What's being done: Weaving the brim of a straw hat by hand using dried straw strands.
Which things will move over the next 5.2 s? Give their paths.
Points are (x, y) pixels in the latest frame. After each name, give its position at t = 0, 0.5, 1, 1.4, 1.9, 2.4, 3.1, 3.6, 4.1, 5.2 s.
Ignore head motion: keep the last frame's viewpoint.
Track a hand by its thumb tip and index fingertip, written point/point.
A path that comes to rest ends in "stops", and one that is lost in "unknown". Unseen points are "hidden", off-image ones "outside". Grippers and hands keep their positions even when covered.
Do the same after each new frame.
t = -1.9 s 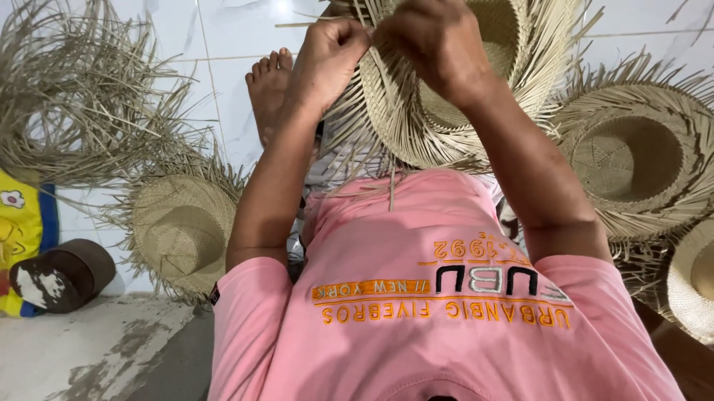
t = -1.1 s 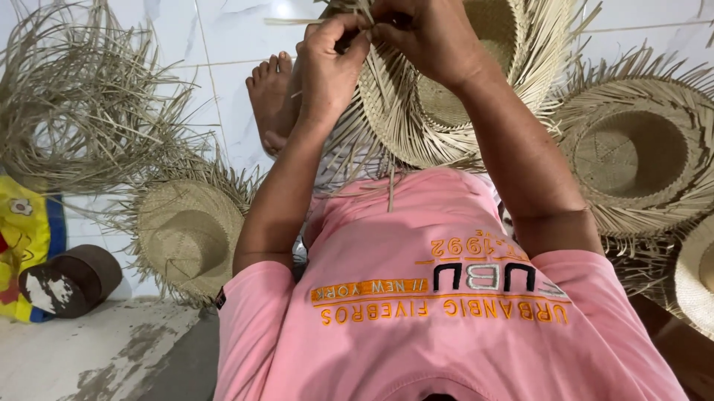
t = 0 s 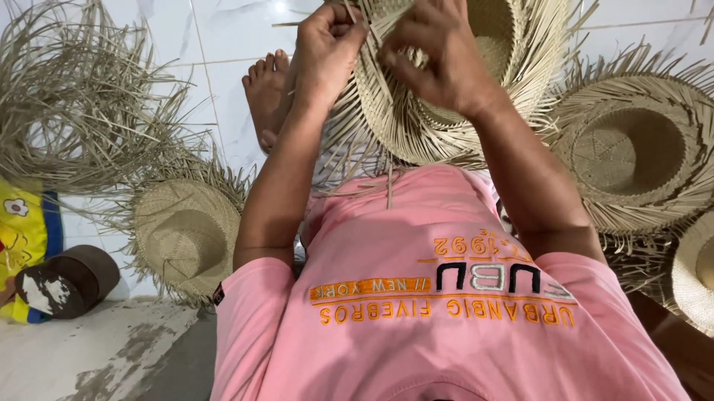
unfinished woven straw hat: (463, 61) (465, 57) (467, 59) (473, 65) (470, 50) (465, 53) (466, 50) (462, 50) (462, 49) (470, 36)
left hand: (361, 30)/(360, 26) (369, 27)/(362, 43) (372, 41)/(354, 23) (369, 38)/(369, 35) (363, 38)/(358, 34) (363, 35)/(357, 30) (363, 36)/(358, 33) (296, 77)/(291, 71) (295, 57)/(290, 59) (320, 62)/(310, 71)
right hand: (384, 60)/(386, 59) (365, 81)/(368, 84) (385, 62)/(382, 50) (380, 39)/(382, 33) (352, 109)/(344, 79) (353, 82)/(357, 74) (349, 81)/(355, 75) (348, 77)/(361, 80) (349, 79)/(363, 80) (347, 97)/(355, 91)

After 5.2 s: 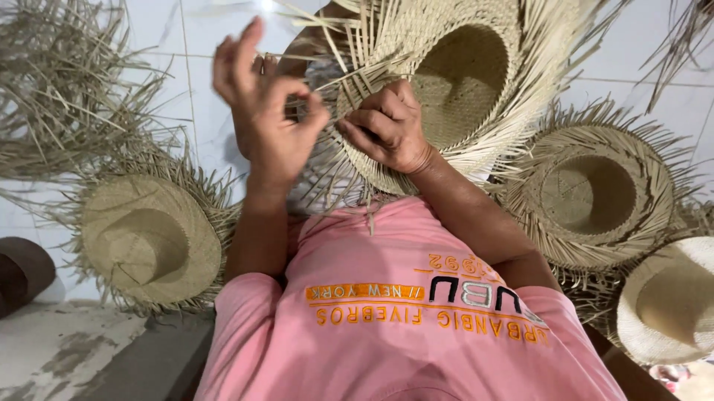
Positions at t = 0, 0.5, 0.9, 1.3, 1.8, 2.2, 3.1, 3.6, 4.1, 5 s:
left hand: (316, 86)/(307, 93) (221, 95)/(211, 98) (369, 66)/(354, 62) (349, 75)/(339, 82) (225, 103)/(217, 111) (353, 69)/(339, 72) (323, 80)/(314, 85) (247, 102)/(239, 99) (353, 72)/(354, 72) (347, 78)/(354, 76)
right hand: (340, 121)/(349, 117) (342, 119)/(351, 116) (349, 122)/(355, 117) (345, 122)/(353, 117) (343, 120)/(351, 118) (346, 121)/(354, 116) (345, 121)/(356, 118) (347, 117)/(358, 119) (357, 109)/(362, 110) (379, 72)/(385, 72)

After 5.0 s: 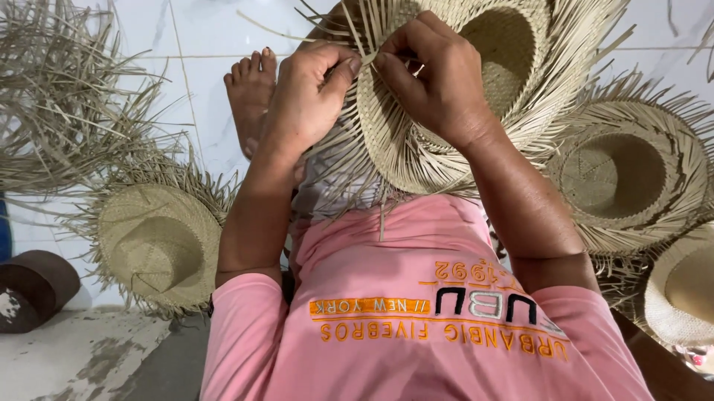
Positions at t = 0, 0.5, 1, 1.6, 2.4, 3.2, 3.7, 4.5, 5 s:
left hand: (353, 68)/(360, 64) (366, 70)/(363, 76) (355, 67)/(361, 67) (357, 70)/(363, 63) (357, 61)/(360, 63) (371, 53)/(369, 63) (368, 52)/(369, 49) (379, 42)/(375, 54) (380, 51)/(368, 35)
right hand: (387, 59)/(394, 59) (389, 57)/(392, 57) (401, 34)/(402, 40) (364, 68)/(373, 62) unknown

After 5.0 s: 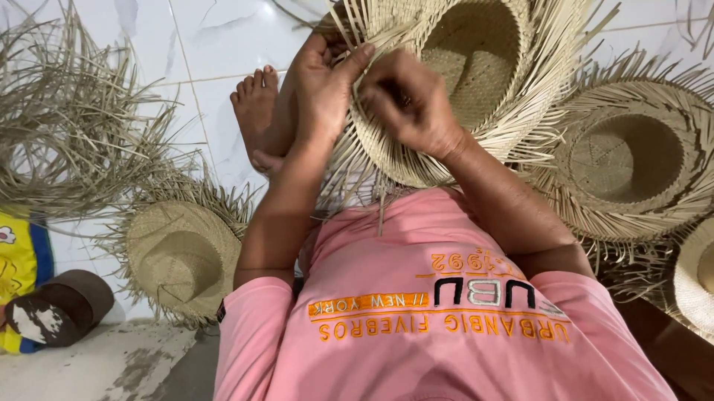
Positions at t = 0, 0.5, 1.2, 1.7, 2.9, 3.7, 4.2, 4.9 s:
left hand: (369, 54)/(356, 40) (364, 52)/(364, 48) (347, 57)/(345, 55) (334, 51)/(331, 53) (291, 75)/(288, 76) (358, 39)/(349, 37) (316, 68)/(311, 72) (337, 41)/(331, 34)
right hand: (369, 88)/(370, 86) (374, 47)/(378, 47) (372, 106)/(362, 74) (349, 106)/(349, 97) (348, 96)/(346, 88) stops

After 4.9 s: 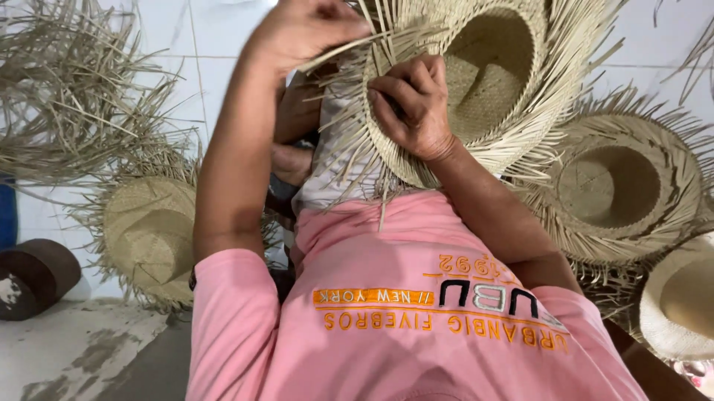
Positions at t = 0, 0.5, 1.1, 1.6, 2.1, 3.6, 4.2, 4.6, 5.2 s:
left hand: (362, 29)/(355, 22) (365, 39)/(362, 35) (365, 42)/(372, 48) (366, 47)/(373, 54) (368, 50)/(368, 53) (375, 45)/(380, 40) (379, 38)/(384, 44) (380, 43)/(378, 49) (381, 35)/(382, 26)
right hand: (371, 91)/(369, 81) (368, 91)/(367, 81) (383, 54)/(392, 65) (396, 44)/(404, 40) (439, 14)/(430, 11) (395, 32)/(396, 25) (392, 36)/(392, 34) unknown

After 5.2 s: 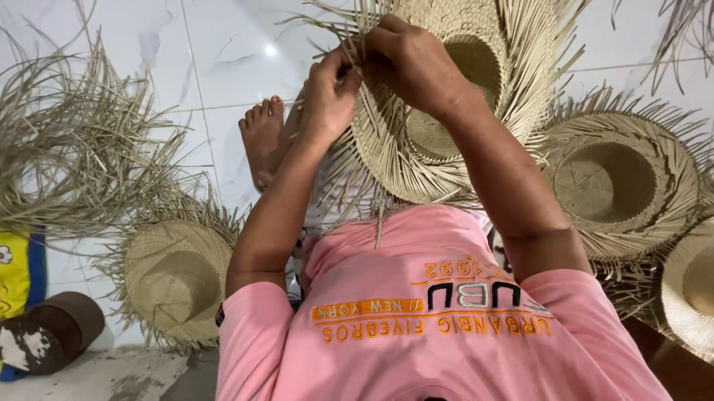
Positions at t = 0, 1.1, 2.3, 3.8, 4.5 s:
unfinished woven straw hat: (455, 95) (452, 101) (467, 111) (454, 115) (458, 114)
left hand: (360, 73)/(360, 65) (361, 89)/(359, 88) (376, 136)/(364, 118) (344, 141)/(346, 136) (285, 140)/(282, 138)
right hand: (369, 55)/(371, 56) (428, 111)/(433, 119) (423, 130)/(422, 122) (351, 157)/(355, 150) (356, 152)/(360, 145)

